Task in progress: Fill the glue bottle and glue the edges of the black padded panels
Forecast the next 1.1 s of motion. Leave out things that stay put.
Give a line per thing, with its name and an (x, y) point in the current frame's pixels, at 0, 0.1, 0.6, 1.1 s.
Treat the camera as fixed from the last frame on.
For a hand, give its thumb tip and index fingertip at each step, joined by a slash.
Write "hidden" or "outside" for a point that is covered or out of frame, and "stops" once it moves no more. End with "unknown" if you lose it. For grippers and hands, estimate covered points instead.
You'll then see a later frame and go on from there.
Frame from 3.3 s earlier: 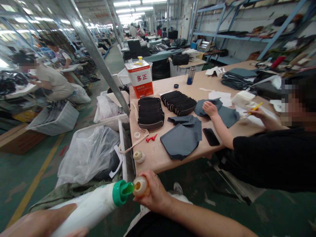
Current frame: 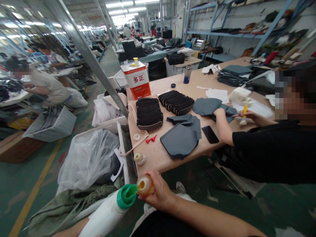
small amber glue bottle: (145, 186) (144, 186) (145, 181) (146, 174)
right hand: (141, 201)/(143, 177) (141, 201)/(143, 177) (143, 192)/(144, 172) (142, 182)/(145, 165)

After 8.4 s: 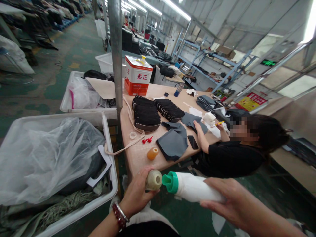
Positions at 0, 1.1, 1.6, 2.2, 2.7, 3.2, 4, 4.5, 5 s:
large white bottle with green spout: (201, 189) hidden hidden (208, 171) (210, 170) (213, 170) (224, 174) (225, 176) (224, 173)
small pale translucent glue bottle: (154, 180) (154, 179) (153, 175) (154, 173) (155, 173) (155, 174) (158, 176) stops
left hand: (155, 189)/(154, 170) (155, 188)/(154, 170) (155, 183)/(154, 167) (156, 181)/(156, 165) (156, 180)/(156, 165) (157, 182)/(157, 166) (160, 182)/(160, 167) stops

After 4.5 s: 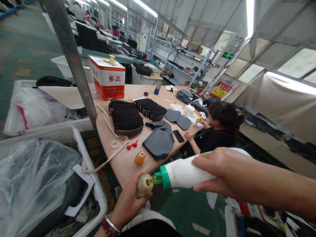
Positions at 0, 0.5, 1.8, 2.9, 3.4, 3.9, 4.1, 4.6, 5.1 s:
large white bottle with green spout: (201, 169) (200, 166) (197, 165) (196, 165) (196, 165) (196, 165) (195, 165) (194, 162) (193, 160)
right hand: (199, 186)/(203, 179) (197, 182)/(200, 175) (193, 181)/(197, 172) (193, 183)/(196, 175) (194, 180)/(196, 174) (193, 181)/(195, 173) (193, 181)/(195, 172) (191, 178)/(193, 169) (190, 176)/(193, 168)

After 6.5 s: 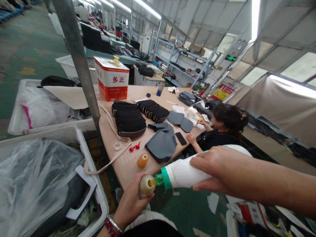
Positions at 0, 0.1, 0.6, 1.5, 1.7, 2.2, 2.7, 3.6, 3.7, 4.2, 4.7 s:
large white bottle with green spout: (202, 169) (202, 169) (202, 169) (206, 176) (207, 177) (208, 177) (207, 174) (208, 177) stops
right hand: (199, 186)/(203, 178) (198, 186)/(202, 178) (199, 185)/(202, 176) (203, 191)/(206, 184) (203, 194)/(207, 185) (204, 197)/(209, 188) (203, 193)/(207, 184) (204, 197)/(209, 185) (204, 198)/(209, 186) (204, 200)/(205, 184) (203, 198)/(205, 181)

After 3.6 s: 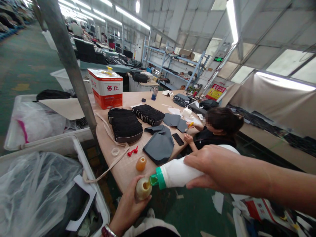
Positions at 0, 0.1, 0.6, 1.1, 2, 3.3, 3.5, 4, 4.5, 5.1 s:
large white bottle with green spout: (194, 167) (194, 168) (194, 168) (195, 166) (188, 166) (177, 170) (177, 170) (177, 172) (178, 174) (181, 173)
small pale translucent glue bottle: (144, 188) (144, 189) (144, 189) (144, 189) (141, 185) (139, 179) (139, 179) (139, 181) (140, 183) (139, 185)
left hand: (148, 195)/(144, 179) (148, 195)/(144, 179) (150, 195)/(144, 179) (150, 194)/(144, 179) (148, 189)/(142, 176) (146, 184)/(141, 171) (146, 185)/(141, 171) (146, 186)/(140, 172) (146, 189)/(141, 175) (145, 191)/(140, 176)
right hand: (191, 185)/(194, 174) (191, 186)/(194, 174) (191, 187)/(192, 173) (190, 186)/(192, 171) (185, 180)/(190, 169) (178, 178)/(182, 171) (177, 178)/(181, 172) (177, 180)/(182, 173) (179, 185)/(181, 175) (180, 184)/(181, 175)

